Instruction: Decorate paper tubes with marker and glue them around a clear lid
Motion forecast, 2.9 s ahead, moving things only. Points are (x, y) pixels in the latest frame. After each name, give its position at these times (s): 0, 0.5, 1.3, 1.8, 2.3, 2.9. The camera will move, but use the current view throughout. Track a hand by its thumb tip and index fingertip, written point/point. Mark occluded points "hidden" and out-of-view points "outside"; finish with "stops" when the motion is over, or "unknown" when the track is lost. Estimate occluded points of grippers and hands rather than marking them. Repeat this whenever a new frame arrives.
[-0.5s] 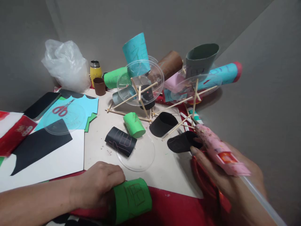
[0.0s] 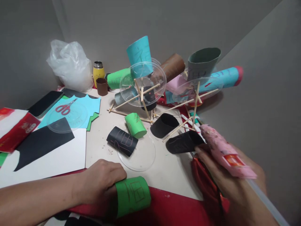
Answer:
pink hot glue gun: hidden (217, 155) (194, 150) (194, 153) (197, 153) (198, 153)
black paper tube with house drawing: hidden (166, 145) (158, 142) stops

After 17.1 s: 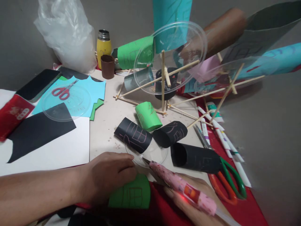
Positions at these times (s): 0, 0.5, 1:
green paper tube with window drawing: (130, 193) (140, 184) (151, 174)

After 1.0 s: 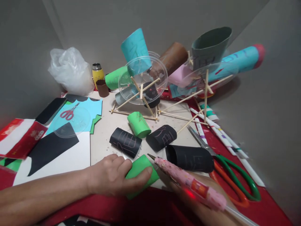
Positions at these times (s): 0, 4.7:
green paper tube with window drawing: (142, 175) (140, 168)
left hand: (134, 174)/(148, 169) (144, 192)/(155, 184)

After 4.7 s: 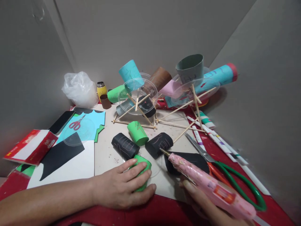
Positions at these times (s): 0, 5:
pink hot glue gun: (209, 184) (214, 168)
black paper tube: (188, 163) (173, 181)
left hand: (144, 196)/(154, 188) (186, 201)/(193, 188)
right hand: (188, 187)/(181, 177) (195, 185)/(190, 169)

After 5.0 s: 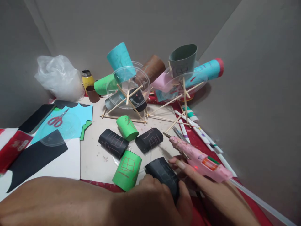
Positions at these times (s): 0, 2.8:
left hand: (176, 197)/(182, 183) (141, 148)/(144, 139)

